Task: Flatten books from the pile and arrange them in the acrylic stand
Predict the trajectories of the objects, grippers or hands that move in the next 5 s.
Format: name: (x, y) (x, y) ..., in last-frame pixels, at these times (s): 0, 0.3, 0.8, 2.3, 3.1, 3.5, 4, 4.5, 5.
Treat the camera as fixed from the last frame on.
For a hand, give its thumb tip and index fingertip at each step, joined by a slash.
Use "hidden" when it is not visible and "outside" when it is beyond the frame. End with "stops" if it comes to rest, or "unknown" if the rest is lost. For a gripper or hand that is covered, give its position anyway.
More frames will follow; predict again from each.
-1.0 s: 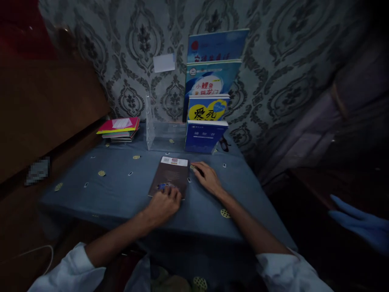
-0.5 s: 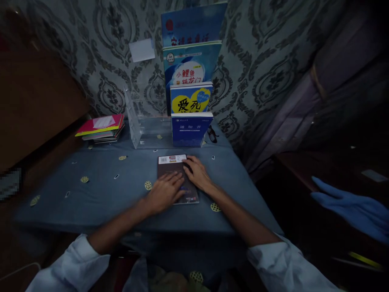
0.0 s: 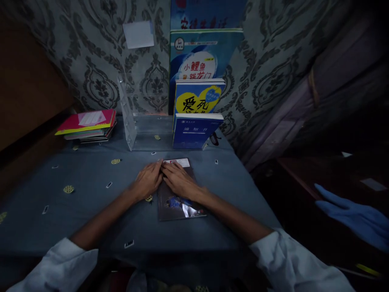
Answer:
left hand: (161, 174)/(165, 161) (161, 172)/(164, 161) (162, 172)/(167, 164) (193, 191)/(199, 184) (184, 224)/(200, 216) (170, 233)/(184, 219) (167, 226)/(177, 220) (154, 224)/(165, 217) (158, 224)/(167, 219)
right hand: (164, 178)/(155, 170) (172, 172)/(167, 163) (189, 167)/(180, 160) (187, 164)/(180, 160) (184, 172)/(176, 163) (170, 177)/(164, 168) (165, 199)/(155, 196) (170, 230)/(154, 221) (201, 236)/(185, 219)

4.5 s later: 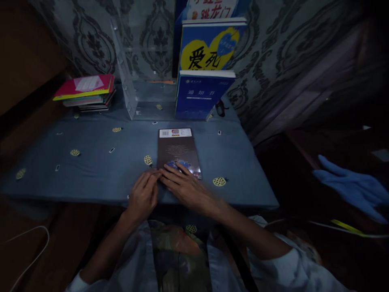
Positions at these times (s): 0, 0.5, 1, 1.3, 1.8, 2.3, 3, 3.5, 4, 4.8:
paperback with blue illustrated front and brown back: (178, 153) (178, 153) (178, 154) (183, 174) (191, 160) (188, 128) (184, 145) stops
left hand: (154, 181)/(165, 176) (158, 182)/(167, 178) (173, 189)/(171, 166) (164, 203)/(174, 188) (162, 169)/(171, 157) (169, 145)/(169, 139) (169, 148)/(167, 137) (167, 142)/(168, 134) (170, 135)/(169, 126) (189, 134)/(194, 126)
right hand: (169, 187)/(155, 180) (197, 192)/(183, 178) (197, 189)/(188, 172) (207, 209)/(194, 197) (220, 171)/(218, 154) (202, 143)/(198, 139) (199, 146)/(205, 158) (197, 145)/(194, 137) (193, 137)/(190, 128) (195, 137)/(194, 123)

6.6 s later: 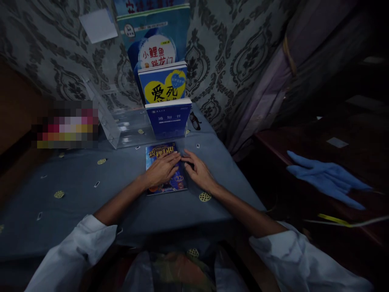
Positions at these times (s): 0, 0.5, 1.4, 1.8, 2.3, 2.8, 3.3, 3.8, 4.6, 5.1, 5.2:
left hand: (177, 167)/(182, 158) (181, 184)/(186, 173) (175, 190)/(183, 179) (156, 158)/(160, 152) (149, 155)/(154, 149) (148, 163)/(153, 155) (145, 187)/(153, 176) (144, 211)/(152, 193) (162, 203)/(168, 189) (167, 167)/(171, 158) (164, 161)/(168, 154)
right hand: (185, 164)/(181, 150) (189, 180)/(184, 165) (188, 188)/(179, 175) (168, 176)/(162, 169) (153, 159)/(148, 153) (152, 169)/(146, 164) (154, 192)/(146, 186) (162, 211)/(147, 199) (186, 204)/(172, 194) (187, 201)/(174, 193) (187, 198)/(175, 190)

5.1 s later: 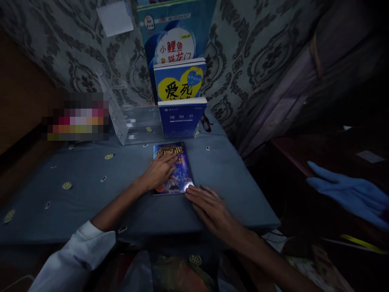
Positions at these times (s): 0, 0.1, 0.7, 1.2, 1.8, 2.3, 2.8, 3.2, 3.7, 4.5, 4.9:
paperback with blue illustrated front and brown back: (171, 168) (171, 168) (173, 169) (173, 169) (173, 171) (172, 165) (171, 148) (174, 168) stops
left hand: (175, 167)/(180, 158) (171, 161)/(176, 154) (159, 154)/(160, 147) (158, 153)/(159, 144) (160, 151)/(159, 147) (160, 152)/(163, 143) (157, 155)/(161, 148) (160, 176)/(170, 164) (156, 169)/(166, 162) (170, 155)/(174, 147) (183, 151)/(188, 145)
right hand: (195, 205)/(182, 195) (195, 202)/(183, 192) (177, 158)/(173, 153) (186, 156)/(181, 150) (185, 155)/(185, 146) (183, 151)/(188, 156) (190, 151)/(186, 147) (196, 172)/(184, 168) (190, 167)/(182, 161) (189, 159)/(181, 152) (190, 159)/(182, 152)

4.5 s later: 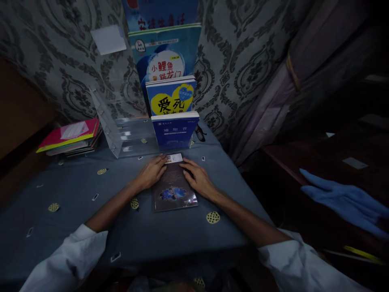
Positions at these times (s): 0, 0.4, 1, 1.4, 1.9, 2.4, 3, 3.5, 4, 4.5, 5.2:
left hand: (166, 167)/(170, 159) (178, 163)/(183, 156) (179, 171)/(186, 163) (181, 190)/(190, 179) (182, 215)/(194, 204) (157, 169)/(161, 160) (154, 179)/(159, 168) (154, 214)/(161, 197) (155, 196)/(160, 181) (159, 168)/(160, 159) (158, 169)/(161, 160)
right hand: (184, 171)/(177, 164) (185, 171)/(177, 164) (190, 169)/(181, 162) (196, 187)/(185, 179) (200, 208)/(185, 199) (172, 175)/(165, 168) (162, 182)/(154, 174) (168, 210)/(156, 204) (174, 221)/(161, 211) (170, 196)/(162, 188) (171, 167)/(167, 159)

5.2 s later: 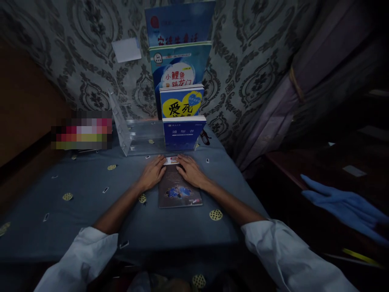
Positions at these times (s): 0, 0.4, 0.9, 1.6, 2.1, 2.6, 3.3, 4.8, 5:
paperback with blue illustrated front and brown back: (178, 181) (181, 194) (182, 202) (181, 205) (184, 165) (184, 149) (182, 148) (185, 121) (186, 122)
left hand: (164, 167)/(167, 160) (167, 178)/(170, 169) (168, 183)/(172, 173) (169, 185)/(173, 174) (163, 174)/(169, 168) (167, 163)/(170, 152) (170, 162)/(171, 154) (169, 136)/(169, 130) (169, 136)/(170, 132)
right hand: (177, 167)/(173, 159) (184, 185)/(177, 174) (206, 250)/(192, 209) (199, 231)/(187, 217) (198, 168)/(195, 166) (193, 159)/(193, 160) (193, 160)/(193, 159) (195, 130)/(193, 123) (195, 131)/(194, 125)

